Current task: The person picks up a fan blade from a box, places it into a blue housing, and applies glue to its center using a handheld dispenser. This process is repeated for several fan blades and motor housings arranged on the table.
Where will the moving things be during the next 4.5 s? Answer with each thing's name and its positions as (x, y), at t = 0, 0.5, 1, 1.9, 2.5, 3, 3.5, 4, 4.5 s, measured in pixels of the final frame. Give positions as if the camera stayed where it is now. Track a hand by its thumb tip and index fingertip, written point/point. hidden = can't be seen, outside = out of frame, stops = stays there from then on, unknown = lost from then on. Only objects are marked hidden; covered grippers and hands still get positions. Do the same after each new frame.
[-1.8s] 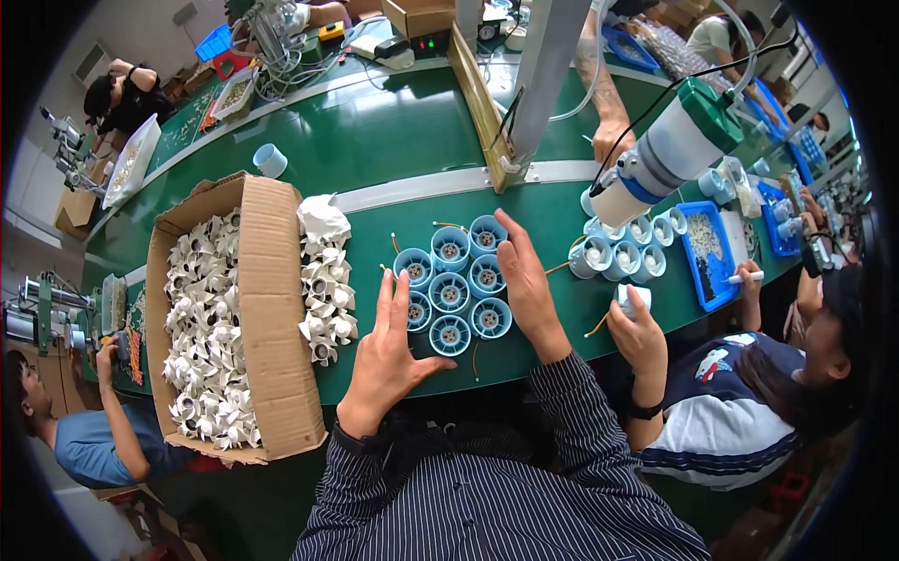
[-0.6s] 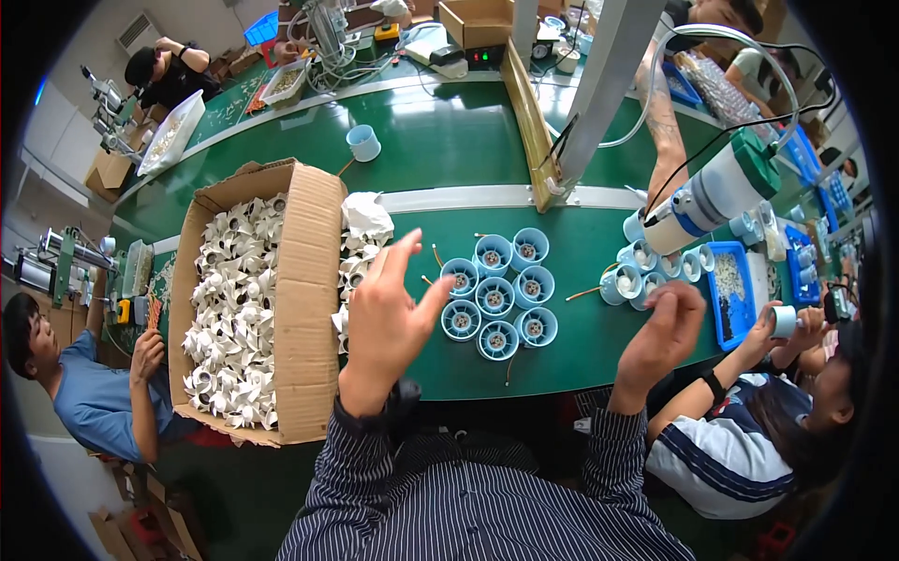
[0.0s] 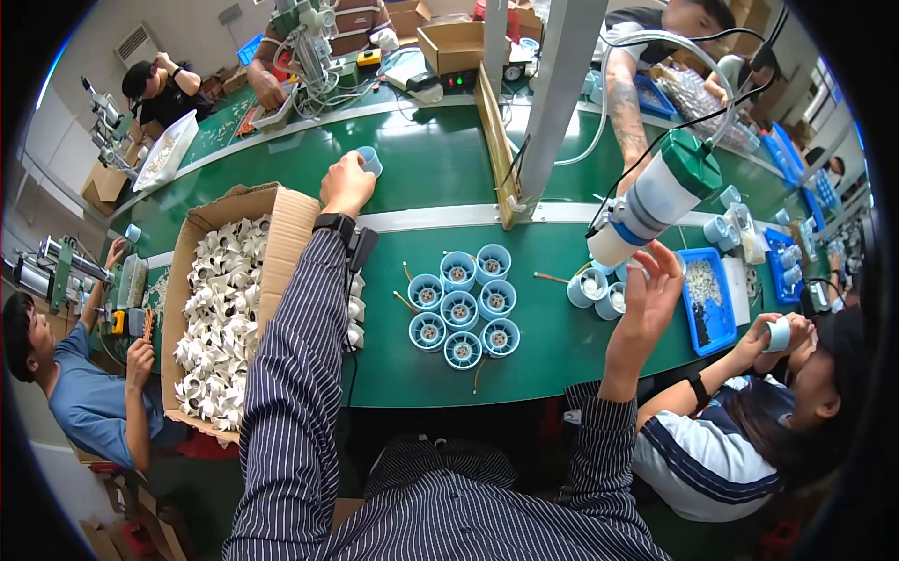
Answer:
light blue fan housing: (368, 161) (416, 247) (422, 266) stops
white glue dispenser with green cap: (653, 199) (643, 186) (621, 190) (548, 256) (490, 284) (491, 289) (492, 291) stops
left hand: (366, 174)/(361, 161) (404, 255)/(403, 244) (398, 279)/(413, 271) (390, 362)/(394, 349) (392, 360)/(396, 350) stops
right hand: (635, 270)/(658, 243) (623, 238)/(649, 206) (603, 218)/(615, 178) (602, 323)/(576, 228) (521, 331)/(543, 274) (524, 328)/(546, 274) (526, 332)/(547, 276) (530, 324)/(558, 271) (528, 326)/(557, 272)

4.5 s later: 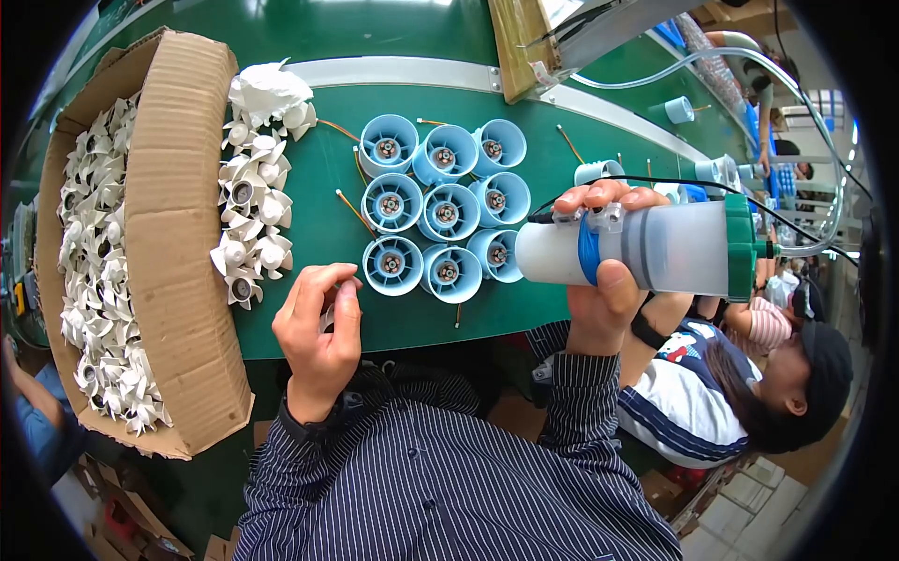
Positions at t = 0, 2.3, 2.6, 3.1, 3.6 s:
white glue dispenser with green cap: (638, 248) (662, 169) (633, 114) (624, 113) (638, 121)
right hand: (606, 275)/(626, 193) (628, 172)/(658, 112) (591, 109)/(612, 62) (579, 109)/(603, 63) (594, 119)/(623, 69)

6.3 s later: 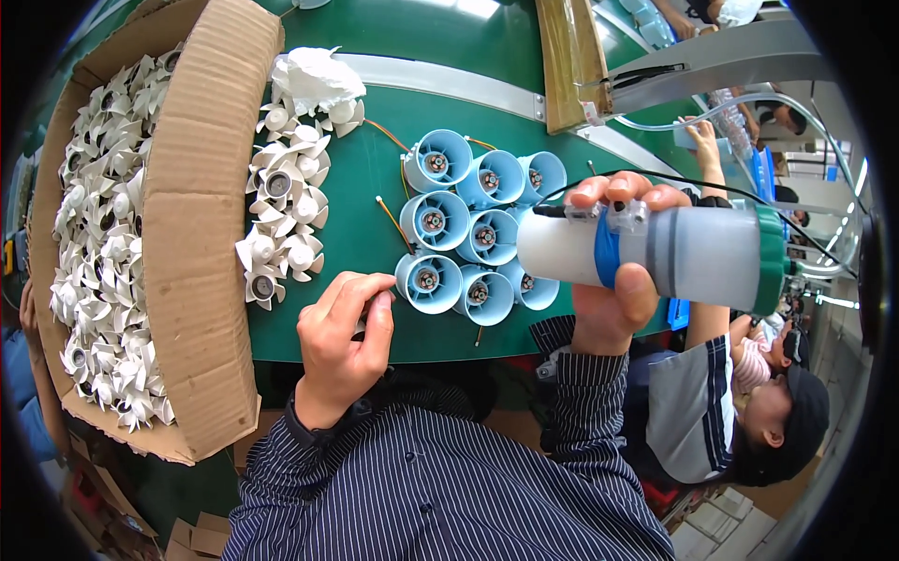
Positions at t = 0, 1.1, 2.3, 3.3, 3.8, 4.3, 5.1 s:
white glue dispenser with green cap: (653, 251) (628, 323) (519, 305) (526, 198) (534, 205) (574, 126) (549, 111)
right hand: (625, 286)/(649, 192) (603, 377)/(645, 271) (540, 348)/(583, 231) (546, 234)/(573, 134) (552, 239)/(577, 136) (564, 148)/(591, 62) (530, 124)/(568, 63)

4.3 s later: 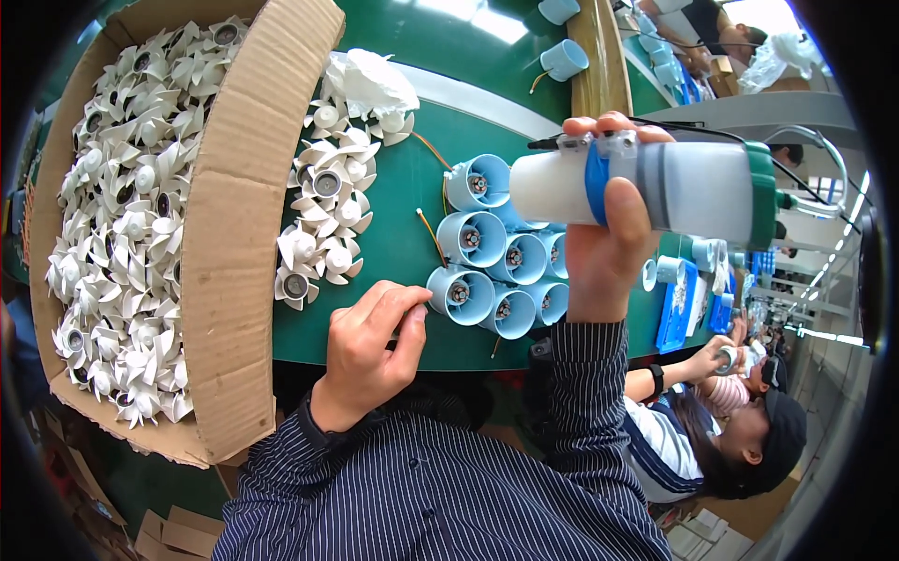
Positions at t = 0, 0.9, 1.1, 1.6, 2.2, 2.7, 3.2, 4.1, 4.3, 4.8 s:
white glue dispenser with green cap: (643, 188) (613, 162) (645, 184) (758, 311) stops
white fan blade: hidden hidden hidden (408, 343) (523, 404) (559, 299) (546, 300) (550, 304) stops
bunch of white fan blades: hidden hidden hidden hidden hidden hidden hidden (106, 287) (106, 287) (77, 272)
left hand: (417, 309)/(423, 294) (413, 308)/(425, 294) (413, 306)/(425, 293) (409, 345)/(428, 294) (482, 402)/(490, 356) (373, 419)/(384, 382) unknown
right hand: (615, 195)/(639, 121) (584, 167)/(616, 116) (612, 185)/(639, 129) (701, 301)/(712, 269) (503, 382)/(526, 375) (560, 302)/(558, 304) (548, 292)/(558, 285) (549, 295)/(557, 284) (553, 295)/(560, 286) (558, 300)/(564, 288)

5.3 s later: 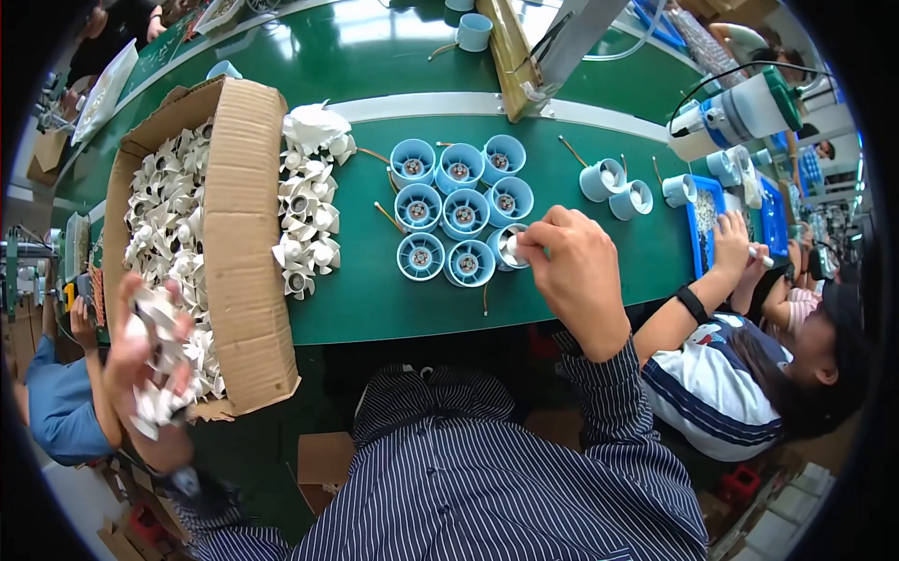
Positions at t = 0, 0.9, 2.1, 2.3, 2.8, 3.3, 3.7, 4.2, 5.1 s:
light blue fan housing: (511, 247) (511, 247) (514, 247) (515, 249) (583, 215) stops
white fan blade: (515, 248) (508, 249) (514, 245) (514, 249) (590, 213) stops
bunch of white fan blades: (159, 358) (446, 411) (412, 350) (411, 349) (413, 349) (428, 360) (430, 359) (438, 357) (422, 346)
white fan blade: hidden hidden hidden hidden hidden hidden (433, 376) (469, 319) (462, 265)
left hand: (149, 342)/(150, 272) (459, 398)/(481, 373) (412, 329)/(441, 297) (409, 325)/(439, 294) (402, 323)/(428, 292) (422, 332)/(447, 306) (424, 339)/(445, 311) (440, 340)/(467, 315) (443, 356)/(453, 303)
right hand: (528, 247)/(532, 241) (534, 245)/(530, 245) (533, 250)/(546, 252) (531, 272)/(544, 267) (521, 319)/(519, 297) (464, 396)/(447, 389) (477, 382)/(453, 370) (493, 311)/(494, 300) (482, 271)/(483, 259)

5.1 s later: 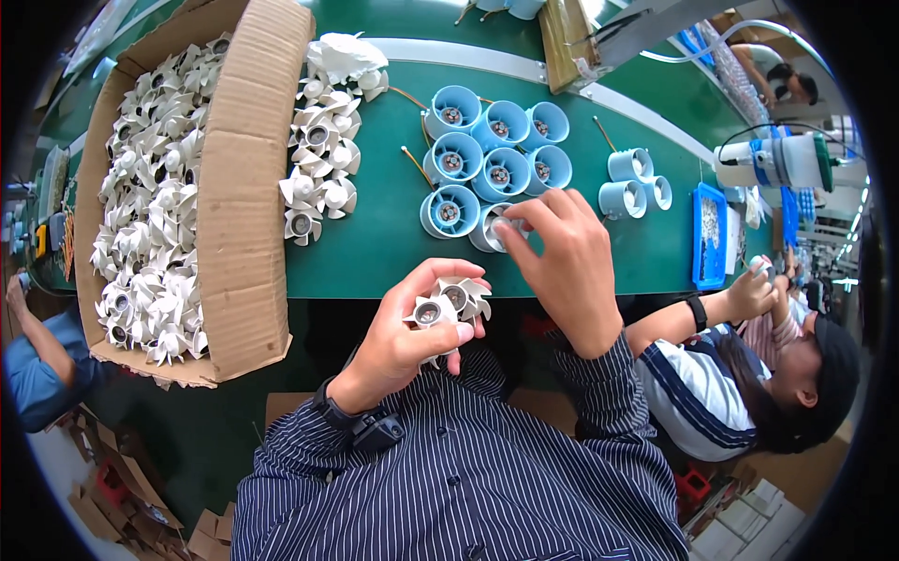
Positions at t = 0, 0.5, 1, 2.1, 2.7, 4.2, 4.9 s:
bunch of white fan blades: (447, 311) (445, 318) (433, 322) (414, 300) (417, 329) (438, 316) (440, 300)
white fan blade: (462, 297) (467, 296) (481, 206) (451, 212) stops
white fan blade: hidden hidden (455, 309) (436, 286) (540, 205) (551, 172) hidden
white fan blade: hidden hidden hidden hidden hidden (514, 206) (505, 174)
left hand: (471, 325)/(479, 268) (465, 336)/(480, 273) (446, 323)/(469, 283) (435, 319)/(448, 253) (438, 310)/(466, 278) (465, 295)/(478, 262) (452, 289)/(473, 261)
right hand: (513, 238)/(517, 226) (493, 302)/(485, 283) (498, 232)/(504, 218) (470, 210)/(470, 200) (562, 204)/(570, 195) (541, 200)/(551, 197) (523, 170)/(528, 167)

